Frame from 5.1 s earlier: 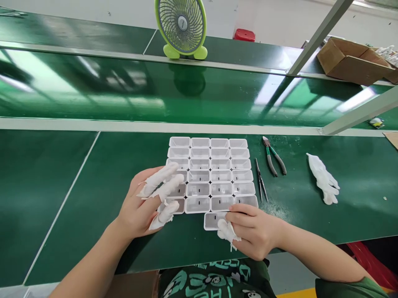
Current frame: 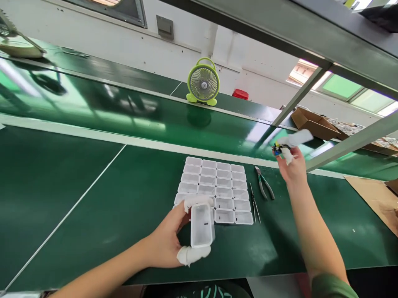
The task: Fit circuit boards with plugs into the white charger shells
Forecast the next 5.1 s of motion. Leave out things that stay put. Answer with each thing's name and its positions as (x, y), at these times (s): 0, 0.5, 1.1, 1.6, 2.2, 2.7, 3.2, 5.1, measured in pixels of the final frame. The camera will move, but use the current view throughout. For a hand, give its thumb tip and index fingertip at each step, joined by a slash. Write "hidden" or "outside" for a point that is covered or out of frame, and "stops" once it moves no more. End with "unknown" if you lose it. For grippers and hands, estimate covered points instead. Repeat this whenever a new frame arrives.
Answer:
white charger shell: (202, 225) (211, 230) (222, 246) (221, 246) (219, 247) (221, 243) (219, 247) (218, 247)
circuit board with plug: (287, 145) (253, 210) (252, 241) (249, 245) (247, 245) (246, 246) (246, 243) hidden
left hand: (205, 251)/(209, 207) (201, 214)/(223, 222) (213, 233)/(225, 227) (214, 232)/(228, 223) (213, 233)/(228, 224) (212, 235)/(227, 220) (210, 236)/(224, 222) (209, 234)/(224, 225)
right hand: (276, 146)/(268, 143) (254, 225)/(239, 194) (281, 294)/(239, 225) outside/(238, 231) (262, 296)/(232, 223) (260, 291)/(229, 224) (260, 287)/(232, 220) unknown

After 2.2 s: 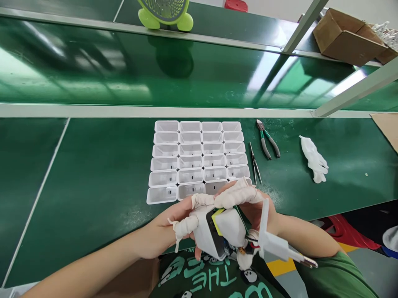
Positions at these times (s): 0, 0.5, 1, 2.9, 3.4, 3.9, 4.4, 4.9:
white charger shell: (208, 232) (208, 231) (209, 231) (207, 231) (207, 232) (206, 250) (249, 231) (260, 224)
circuit board with plug: (243, 233) (243, 231) (242, 231) hidden (241, 233) (233, 258) (264, 252) (248, 215)
left hand: (199, 218)/(220, 200) (196, 221)/(217, 198) (196, 220)/(215, 200) (195, 217)/(216, 202) (190, 225)/(216, 205) (202, 230)/(224, 215) (199, 247)/(215, 220) (243, 230)/(247, 243)
right hand: (263, 296)/(221, 207) (260, 286)/(220, 205) (261, 287)/(221, 203) unknown

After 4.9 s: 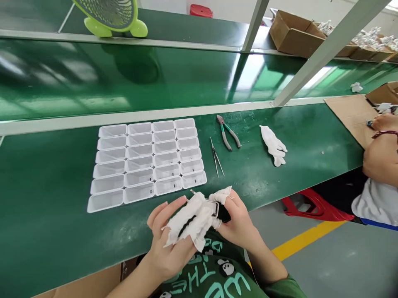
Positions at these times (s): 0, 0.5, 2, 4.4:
white charger shell: (213, 211) (209, 210) (245, 188) (245, 185)
circuit board with plug: (202, 204) (197, 206) (235, 176) (235, 175)
right hand: (211, 212)/(208, 200) (211, 215)/(206, 201) (246, 197)/(247, 186) (241, 193)/(245, 181)

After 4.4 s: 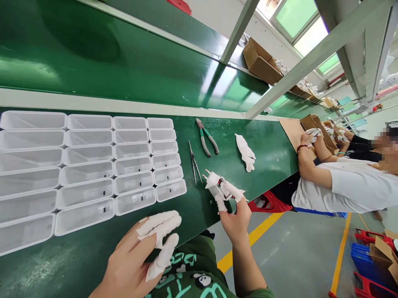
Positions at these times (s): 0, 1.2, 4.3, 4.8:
white charger shell: (224, 190) (170, 241) hidden hidden
circuit board with plug: (215, 181) (186, 189) hidden hidden
right hand: (220, 198)/(225, 187) (210, 218)/(201, 204) unknown

